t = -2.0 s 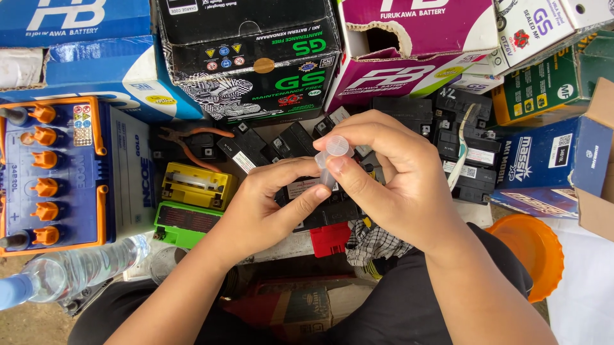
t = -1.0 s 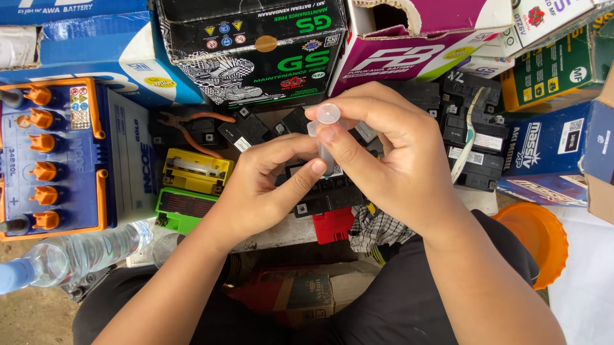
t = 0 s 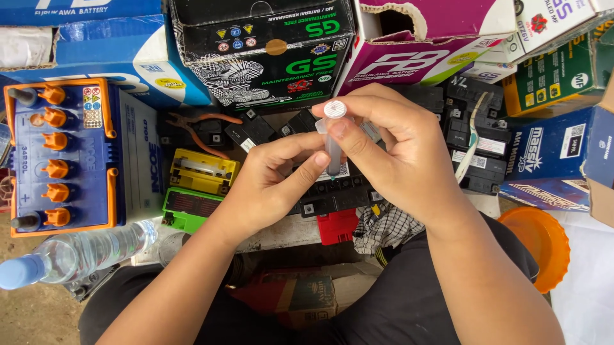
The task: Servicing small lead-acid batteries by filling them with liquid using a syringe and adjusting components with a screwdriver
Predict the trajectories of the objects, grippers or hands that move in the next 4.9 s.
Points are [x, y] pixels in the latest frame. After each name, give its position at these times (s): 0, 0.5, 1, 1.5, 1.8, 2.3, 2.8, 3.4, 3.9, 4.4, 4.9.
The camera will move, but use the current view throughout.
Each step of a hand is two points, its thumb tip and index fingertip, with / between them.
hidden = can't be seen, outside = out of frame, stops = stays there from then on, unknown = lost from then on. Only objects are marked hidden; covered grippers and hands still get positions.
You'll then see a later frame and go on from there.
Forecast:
translucent plastic syringe: [333, 141] [335, 134] [332, 134] [332, 132] [334, 130] [334, 129] [335, 127] [335, 126] stops
left hand: [323, 164]/[337, 146] [326, 165]/[337, 137] [322, 164]/[334, 139] [325, 162]/[337, 134] stops
right hand: [333, 130]/[324, 111] [335, 118]/[326, 99] [332, 118]/[323, 99] [333, 112]/[323, 93] [333, 110]/[324, 91] [331, 107]/[324, 87] [333, 105]/[327, 85] [333, 103]/[327, 81] [333, 100]/[326, 79] stops

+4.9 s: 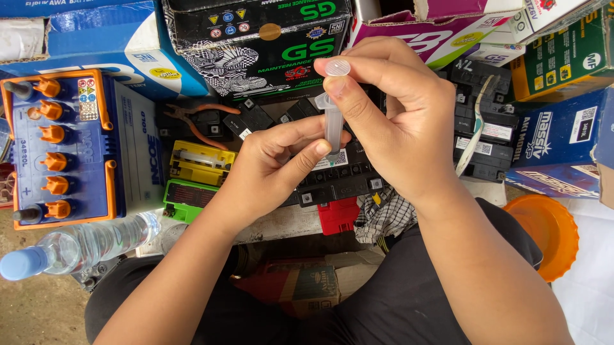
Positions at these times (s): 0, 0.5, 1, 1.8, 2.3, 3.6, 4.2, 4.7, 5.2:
right hand: [329, 85]/[324, 63] [331, 85]/[323, 62] [328, 83]/[324, 61] [329, 78]/[324, 56] [330, 76]/[323, 57] [331, 75]/[325, 55] [330, 77]/[325, 56] [332, 75]/[328, 51] [333, 76]/[329, 51]

